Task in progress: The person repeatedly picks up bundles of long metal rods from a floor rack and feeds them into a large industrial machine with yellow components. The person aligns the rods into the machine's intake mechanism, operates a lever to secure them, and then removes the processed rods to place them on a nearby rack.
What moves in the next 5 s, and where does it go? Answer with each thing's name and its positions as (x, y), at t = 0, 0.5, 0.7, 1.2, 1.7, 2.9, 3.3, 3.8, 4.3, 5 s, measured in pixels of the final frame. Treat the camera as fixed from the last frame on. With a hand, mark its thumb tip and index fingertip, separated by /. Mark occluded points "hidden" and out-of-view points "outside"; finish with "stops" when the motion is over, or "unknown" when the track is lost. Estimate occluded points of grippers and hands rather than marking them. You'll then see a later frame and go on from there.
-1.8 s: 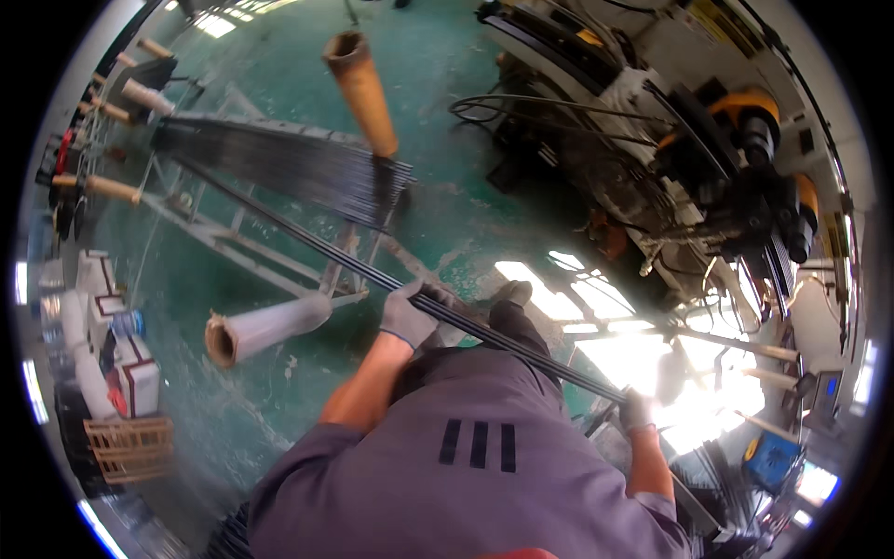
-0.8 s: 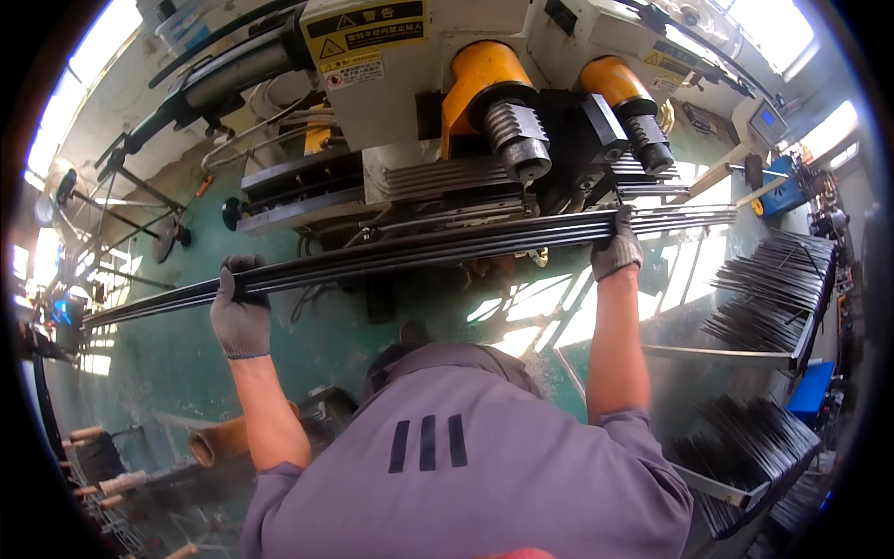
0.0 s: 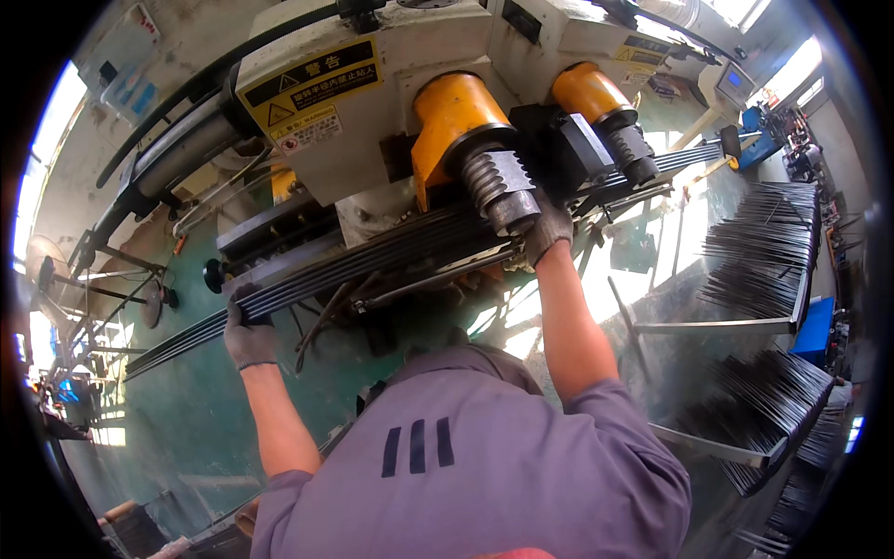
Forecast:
bundle of dark metal rods: (447, 232) (445, 238) (450, 236) (423, 248) (387, 251) (449, 270) (449, 270) (449, 270) (524, 187) (536, 186)
left hand: (228, 302)/(237, 287) (285, 277)/(299, 262) (240, 297)/(248, 279) (287, 277)/(302, 258) (293, 277)/(307, 260) (181, 387)/(191, 366) (324, 334)/(333, 323) (342, 304)/(344, 293) (286, 294)/(296, 264) (142, 224)/(161, 197)
right hand: (539, 186)/(535, 181) (537, 180)/(525, 180) (540, 180)/(526, 182) (558, 238)/(540, 240) (539, 281)/(538, 273) (528, 297)/(526, 300) (542, 285)/(539, 289) (555, 283)/(551, 281) (599, 193)/(592, 187) (595, 173)/(579, 171)

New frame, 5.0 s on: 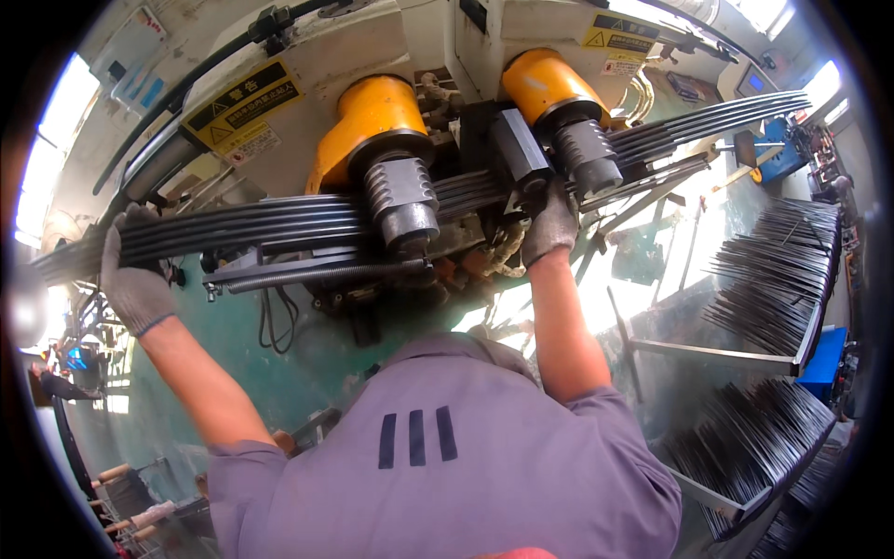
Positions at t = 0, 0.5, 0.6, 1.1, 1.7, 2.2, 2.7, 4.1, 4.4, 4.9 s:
bundle of dark metal rods: (468, 193) (468, 194) (468, 194) (473, 192) (474, 193) (471, 193) (471, 198) (487, 204) (574, 266) (776, 400)
left hand: (115, 232)/(130, 210) (104, 79)/(131, 56) (137, 34)/(167, 15) outside outside outside outside outside (109, 309)/(110, 247) (581, 378)/(590, 367)
right hand: (561, 177)/(547, 174) (553, 160)/(554, 147) (558, 157)/(563, 144) (558, 164)/(554, 150) (559, 159)/(555, 148) (558, 160)/(557, 147) (551, 174)/(538, 173) (527, 180)/(522, 169) (579, 242)/(575, 237) (784, 379)/(781, 383)

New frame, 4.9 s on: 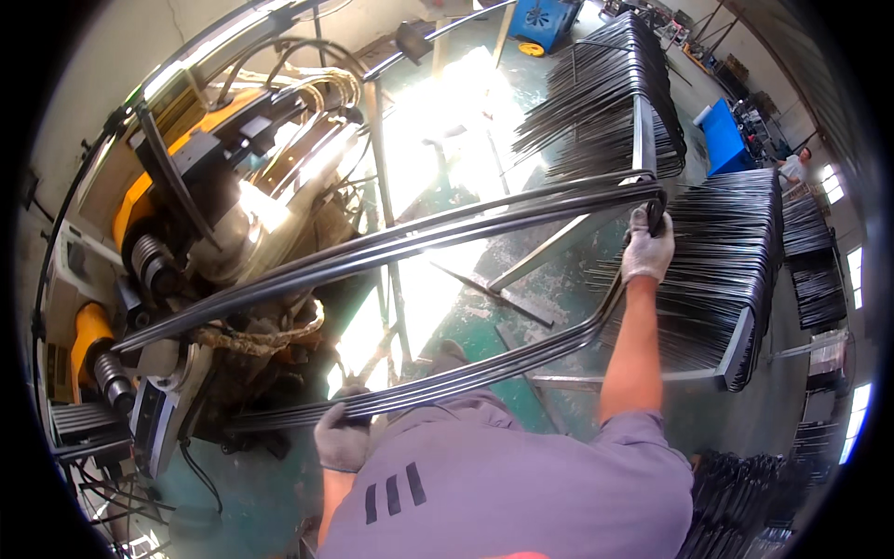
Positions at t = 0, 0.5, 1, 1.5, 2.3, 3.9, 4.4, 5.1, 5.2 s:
bundle of dark metal rods: (636, 245) (636, 131) hidden hidden hidden hidden hidden hidden hidden
bundle of dark metal rods: hidden hidden hidden hidden hidden outside outside (170, 453) (164, 431)
left hand: (340, 408)/(347, 391) (468, 301)/(465, 294) (416, 408)/(409, 402) outside outside outside outside (143, 531)/(141, 523) (138, 513)/(137, 505)
right hand: (637, 207)/(642, 213) (655, 139)/(656, 138) (546, 256)/(545, 250) (349, 409)/(338, 397) (347, 558)/outside (386, 493)/(387, 485) (381, 319)/(382, 304) (226, 302)/(230, 303) (205, 306)/(212, 305)

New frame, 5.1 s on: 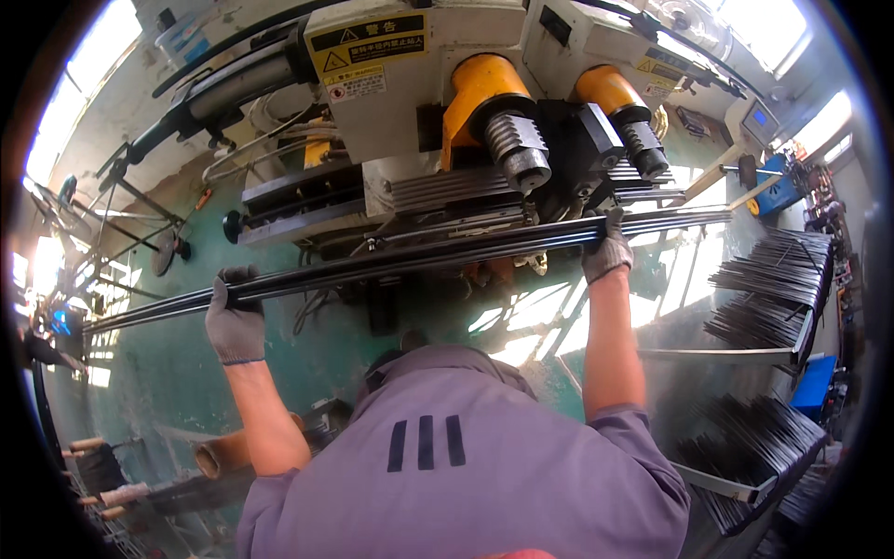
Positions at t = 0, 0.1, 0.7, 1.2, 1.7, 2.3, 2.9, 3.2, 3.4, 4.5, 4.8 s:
bundle of dark metal rods: (440, 253) (449, 228) (466, 196) (468, 195) (436, 209) (366, 205) (250, 226) (225, 235) (225, 235) (480, 203) (480, 203)
left hand: (215, 282)/(225, 272) (228, 258)/(241, 251) (259, 225)/(273, 213) (274, 223)/(286, 211) (297, 216)/(316, 204) (304, 217)/(321, 204) (150, 295)/(162, 288) (163, 282)/(175, 272) (159, 278)/(171, 269) (327, 280)/(342, 273) (349, 246)/(362, 238)
right hand: (619, 211)/(599, 209) (599, 194)/(585, 196) (547, 167)/(545, 169) (571, 184)/(554, 190) (560, 224)/(550, 225) (515, 253)/(515, 253) (539, 365)/(546, 359) (527, 358)/(535, 349) (513, 349)/(524, 346) (551, 293)/(551, 300) (560, 280)/(557, 285)

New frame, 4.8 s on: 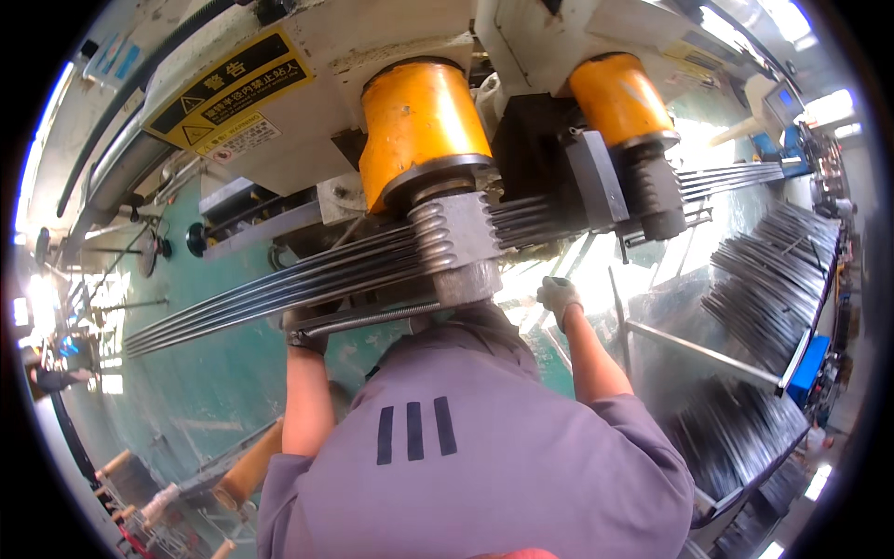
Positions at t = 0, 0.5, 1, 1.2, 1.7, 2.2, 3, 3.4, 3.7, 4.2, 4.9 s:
bundle of dark metal rods: (440, 245) (524, 205) (425, 233) (406, 223) (509, 211) (563, 193) (552, 190) (548, 189) (550, 186) (554, 175) (510, 203)
left hand: (302, 285)/(315, 271) (302, 290)/(322, 276) (253, 299)/(258, 283) (238, 293)/(240, 268) (69, 260)/(84, 263) outside outside outside outside outside outside
right hand: (543, 281)/(540, 285) (595, 238)/(593, 224) (601, 197)/(590, 182) (603, 180)/(602, 160) (596, 160)/(588, 153) (596, 165)/(587, 161) (601, 172)/(595, 164) (597, 172)/(589, 173) (594, 175)/(589, 164) (587, 165)/(581, 159) (568, 180)/(552, 172)

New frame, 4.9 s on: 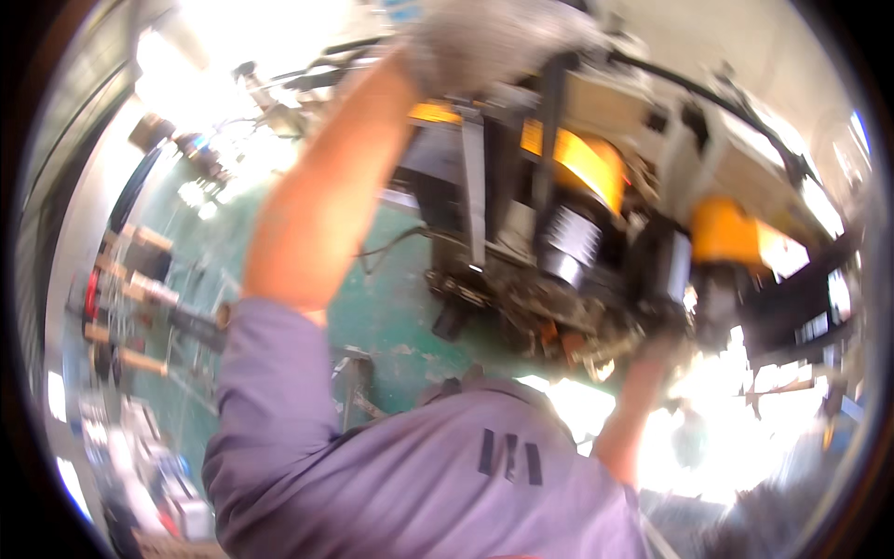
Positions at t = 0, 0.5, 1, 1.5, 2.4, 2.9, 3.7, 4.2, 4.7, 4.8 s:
bundle of dark metal rods: (608, 273) (615, 290) (701, 466) outside hidden hidden hidden hidden hidden hidden
bundle of dark metal rods: hidden hidden hidden hidden hidden hidden hidden (280, 384) (265, 394) (274, 396)
left hand: (577, 40)/(588, 35) (553, 11)/(543, 19) (344, 186)/(388, 154) (581, 491)/(590, 493) (587, 527)/(587, 520) (391, 513)/(393, 506) (288, 505)/(294, 502) (287, 484)/(296, 483) (286, 466)/(295, 466) (290, 457)/(301, 457)
right hand: (661, 308)/(653, 297) (642, 298)/(648, 286) (675, 404)/(674, 400) unknown

